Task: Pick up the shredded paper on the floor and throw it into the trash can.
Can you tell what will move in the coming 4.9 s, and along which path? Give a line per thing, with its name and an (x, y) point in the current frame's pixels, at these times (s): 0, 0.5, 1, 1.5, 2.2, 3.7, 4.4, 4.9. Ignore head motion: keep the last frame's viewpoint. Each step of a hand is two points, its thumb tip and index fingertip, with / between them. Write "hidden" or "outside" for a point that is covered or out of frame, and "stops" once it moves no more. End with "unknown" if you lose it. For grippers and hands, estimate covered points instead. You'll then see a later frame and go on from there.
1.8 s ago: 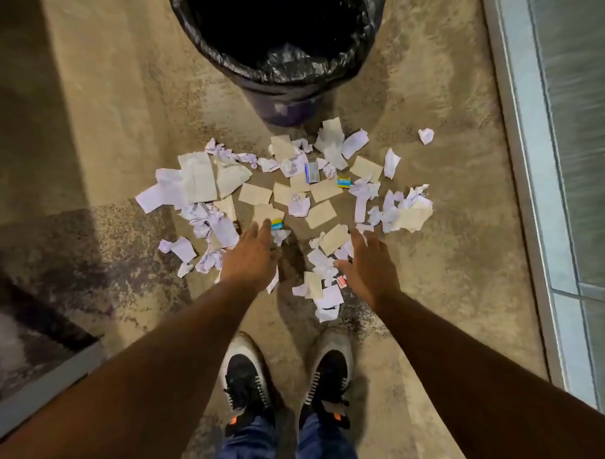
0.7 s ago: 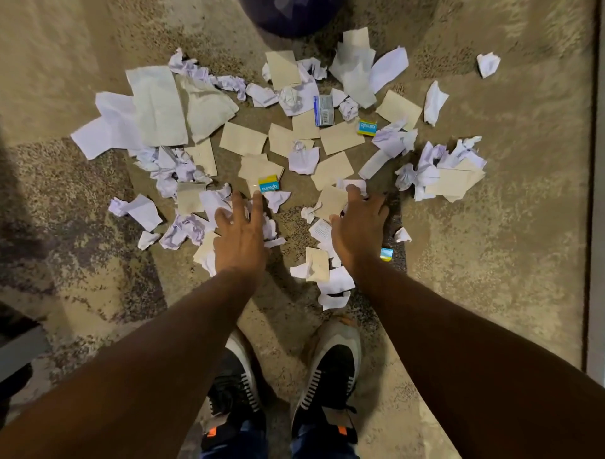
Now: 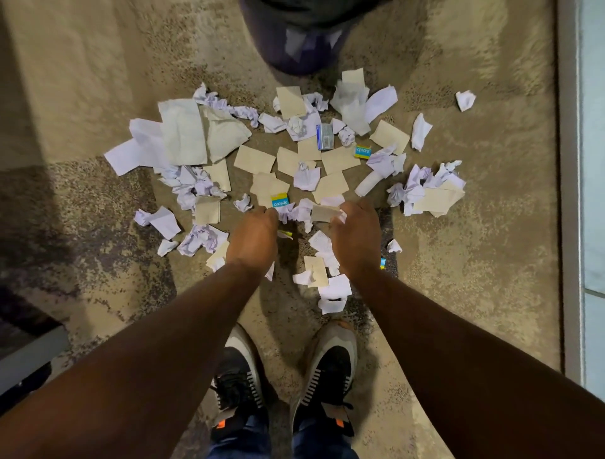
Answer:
paper scraps with yellow wrapper: (276, 230) (304, 103) outside outside outside outside outside hidden
white scraps with beige card: (330, 212) (365, 75) outside outside outside outside outside hidden
bunch of crumpled white paper: (423, 189) (423, 189) (423, 189) (423, 189) (423, 189) (316, 196) (303, 54) outside
left hand: (270, 239)/(274, 223) (283, 118)/(298, 106) outside outside (300, 158)/(291, 131) (302, 206)/(300, 194) (272, 74)/(276, 53) outside
right hand: (340, 221)/(340, 212) (382, 85)/(391, 75) outside outside (350, 176)/(371, 143) (326, 215)/(327, 187) (313, 98)/(319, 42) outside

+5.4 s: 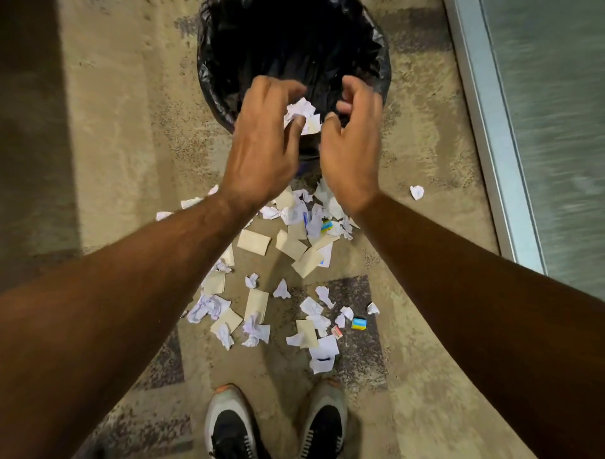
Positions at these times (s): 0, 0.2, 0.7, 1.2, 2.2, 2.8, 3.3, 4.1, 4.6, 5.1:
paper scraps with red and blue wrappers: (320, 335) (320, 335) (320, 335) (329, 339) (320, 329) (308, 273) (307, 117) (295, 122) stops
left hand: (298, 118)/(298, 93) (316, 206)/(313, 197) (322, 341)/(315, 294) (324, 369)/(319, 311) (313, 331)/(318, 316) (301, 274)/(305, 263) (284, 131)/(289, 93) (325, 197)/(325, 178) (305, 323)/(297, 286) (306, 345)/(296, 294)
right hand: (336, 117)/(347, 81) (344, 193)/(345, 174) (349, 332)/(363, 293) (331, 363)/(349, 311) (326, 340)/(322, 327) (313, 287)/(311, 264) (312, 140)/(308, 109) (355, 196)/(355, 169) (337, 309)/(337, 286) (316, 320)/(314, 290)

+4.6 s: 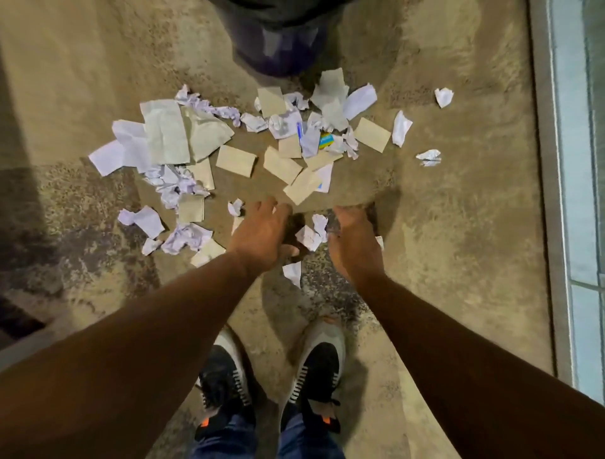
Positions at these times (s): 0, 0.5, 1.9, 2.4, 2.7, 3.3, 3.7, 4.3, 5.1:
few small white paper scraps: (313, 233) (310, 231) (320, 124) outside outside hidden hidden hidden hidden
beige card with crumpled scraps: (242, 244) (242, 244) (242, 244) (242, 244) (242, 244) (242, 244) (243, 243) (243, 220) (247, 220)
left hand: (297, 252)/(288, 210) (301, 280)/(289, 222) (276, 121)/(279, 105) outside outside (236, 246)/(227, 240) (262, 275)/(220, 233) (247, 234)/(230, 219) (244, 231)/(235, 216)
right hand: (336, 237)/(337, 211) (312, 253)/(310, 218) (320, 128)/(332, 109) outside outside (281, 248)/(284, 239) (285, 257)/(294, 235) (253, 236)/(256, 195) (257, 227)/(246, 198)

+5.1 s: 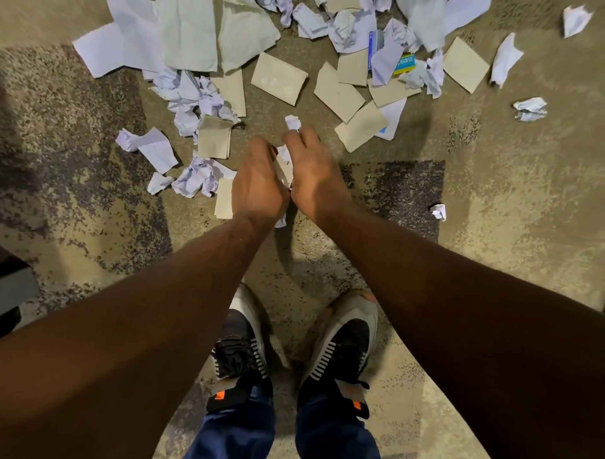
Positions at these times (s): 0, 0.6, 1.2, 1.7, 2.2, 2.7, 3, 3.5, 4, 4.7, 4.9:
beige card with crumpled scraps: (285, 166) (358, 96) hidden hidden hidden hidden hidden hidden hidden hidden hidden
bunch of folded cards and white scraps: (204, 179) (204, 179) (204, 179) (204, 179) (204, 179) (204, 179) (200, 190) (226, 178) (245, 174) outside hidden
left hand: (279, 180)/(271, 158) (331, 135)/(340, 93) unknown
right hand: (295, 177)/(287, 136) (357, 132)/(358, 61) unknown

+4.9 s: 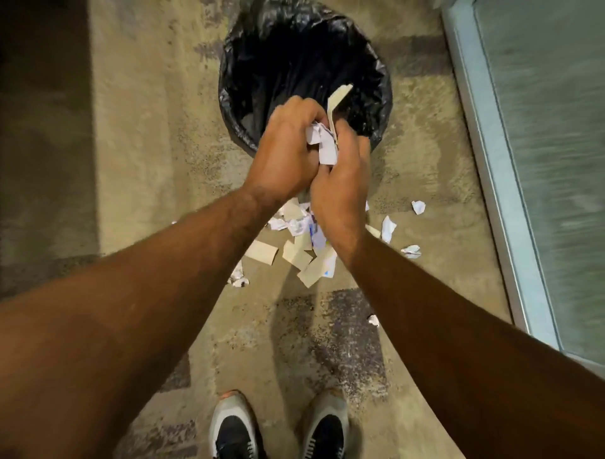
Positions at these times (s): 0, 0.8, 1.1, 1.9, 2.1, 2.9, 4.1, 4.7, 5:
bunch of folded cards and white scraps: (325, 137) (300, 139) (300, 139) hidden hidden hidden hidden hidden hidden
wad of crumpled white scraps: (211, 273) (211, 273) (211, 273) (211, 273) (211, 273) (230, 277) (321, 119) (309, 136) (309, 136)
left hand: (318, 143)/(322, 135) (290, 128)/(280, 87) (239, 186)/(233, 168) (202, 331)/(168, 289) (191, 316)/(168, 287) (225, 288)/(222, 272) (298, 106)/(277, 17) (294, 130)/(276, 104) (284, 200)/(270, 187)
right hand: (328, 157)/(336, 124) (322, 155)/(316, 108) (268, 213)/(254, 183) (241, 298)/(235, 269) (241, 291)/(234, 259) (220, 281)/(221, 273) (347, 128)/(376, 69) (383, 182)/(382, 152) (387, 250)/(387, 223)

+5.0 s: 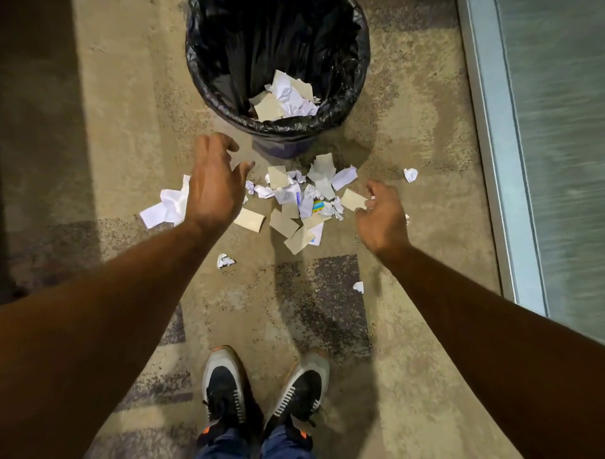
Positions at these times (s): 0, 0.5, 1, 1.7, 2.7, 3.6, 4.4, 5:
bunch of scraps with white tissue: (307, 194) (307, 194) (307, 194) (308, 203) (325, 185) (302, 65) (298, 98) (298, 98)
left hand: (250, 161)/(236, 148) (280, 206)/(268, 184) (300, 215)/(289, 176) (301, 216)/(302, 181) (321, 196)/(323, 183) (263, 55)/(292, 15) (354, 175)/(368, 161) (351, 205)/(338, 151)
right hand: (361, 214)/(363, 187) (351, 233)/(361, 205) (317, 227)/(332, 193) (314, 222)/(317, 189) (331, 203)/(330, 185) (313, 78)/(312, 35) (403, 193)/(410, 172) (376, 227)/(406, 210)

